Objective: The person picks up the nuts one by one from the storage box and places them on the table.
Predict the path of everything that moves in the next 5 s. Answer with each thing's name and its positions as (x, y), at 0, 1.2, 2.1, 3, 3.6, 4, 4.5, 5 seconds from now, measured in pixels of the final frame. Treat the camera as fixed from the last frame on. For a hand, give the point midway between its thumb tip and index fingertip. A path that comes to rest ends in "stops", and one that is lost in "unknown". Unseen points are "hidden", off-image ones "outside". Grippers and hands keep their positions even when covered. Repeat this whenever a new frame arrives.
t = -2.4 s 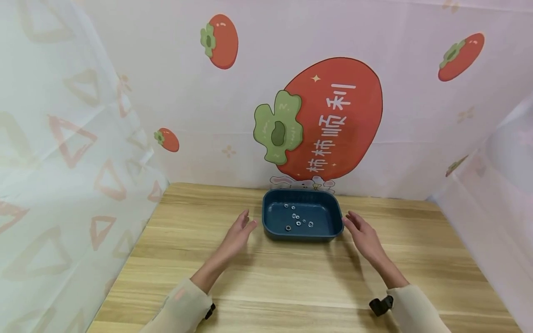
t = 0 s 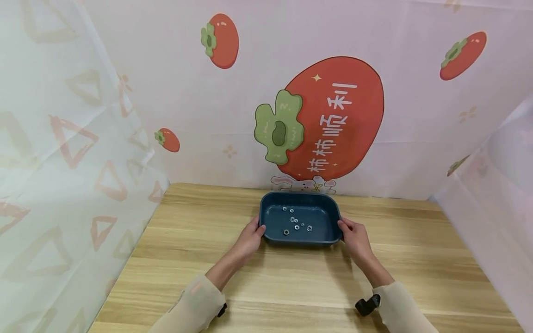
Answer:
dark blue storage box: (301, 218) (296, 245) (294, 252) stops
left hand: (260, 219) (253, 245) (251, 253) (247, 252) (255, 243) (263, 248) unknown
right hand: (336, 221) (333, 249) (332, 257) (333, 256) (337, 245) (331, 243) (317, 251) (312, 254)

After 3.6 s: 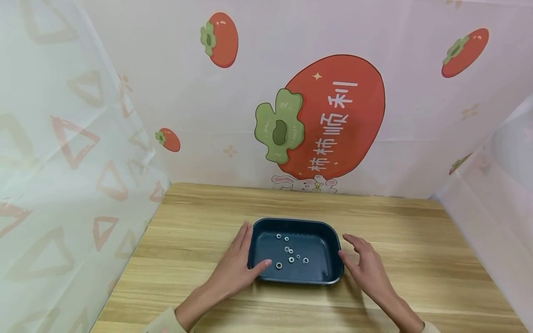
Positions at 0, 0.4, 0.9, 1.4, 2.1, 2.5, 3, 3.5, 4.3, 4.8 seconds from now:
larger silver hex nut: (306, 261) (306, 261) (306, 261) (306, 261) (306, 261) (306, 261) (306, 261) (305, 260) (303, 250) (305, 240)
right hand: (338, 244) (332, 242) (318, 251) (313, 254) (304, 259) (303, 260) (302, 262) (301, 263) (301, 251) (302, 242)

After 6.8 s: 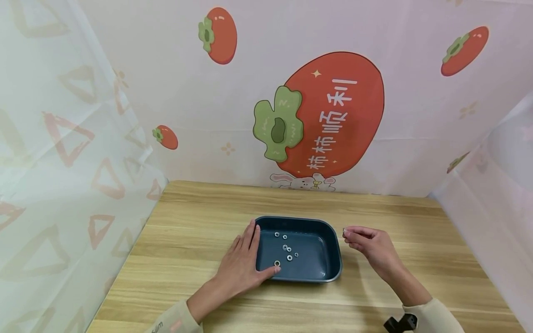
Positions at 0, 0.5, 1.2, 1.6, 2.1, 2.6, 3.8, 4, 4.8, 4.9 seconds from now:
larger silver hex nut: (345, 231) (358, 233) (377, 232) (385, 232) (396, 231) (408, 233) (422, 247) (422, 247) (420, 253) (420, 253)
right hand: (340, 233) (354, 235) (375, 234) (383, 234) (395, 233) (404, 235) (423, 248) (423, 250) (421, 257) (420, 257)

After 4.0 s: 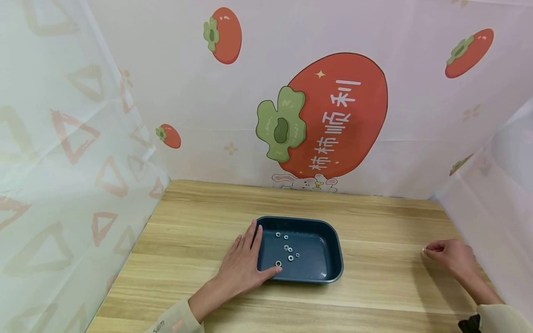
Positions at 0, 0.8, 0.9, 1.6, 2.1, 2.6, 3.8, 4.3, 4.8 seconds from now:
right hand: (425, 252) (422, 259) (422, 259) (421, 260) (420, 254) (400, 241) (344, 234) (324, 241) (313, 246)

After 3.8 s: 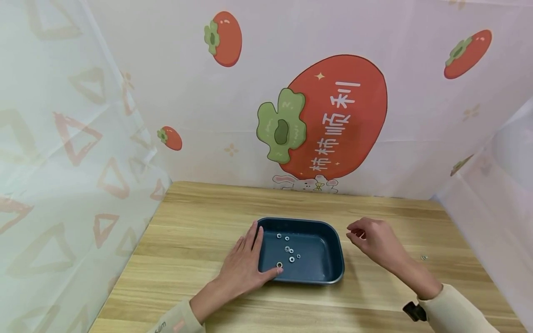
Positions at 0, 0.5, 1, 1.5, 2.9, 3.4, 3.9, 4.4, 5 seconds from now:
small silver hex nut: (299, 256) (299, 256) (299, 256) (299, 256) (299, 256) (299, 256) (299, 257) (298, 254) (305, 243)
right hand: (345, 235) (325, 242) (314, 246) (307, 251) (296, 259) (295, 258) (296, 260) (295, 258) (302, 247)

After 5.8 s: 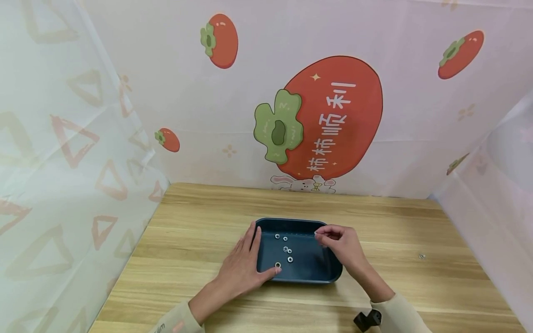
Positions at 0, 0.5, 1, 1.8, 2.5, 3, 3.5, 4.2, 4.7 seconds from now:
small silver hex nut: (316, 233) (327, 228) (338, 229) (359, 235) (381, 240) (394, 244) (404, 247) (414, 257) (414, 264)
right hand: (312, 236) (323, 231) (333, 231) (354, 238) (376, 243) (391, 246) (399, 251) (414, 259) (415, 266)

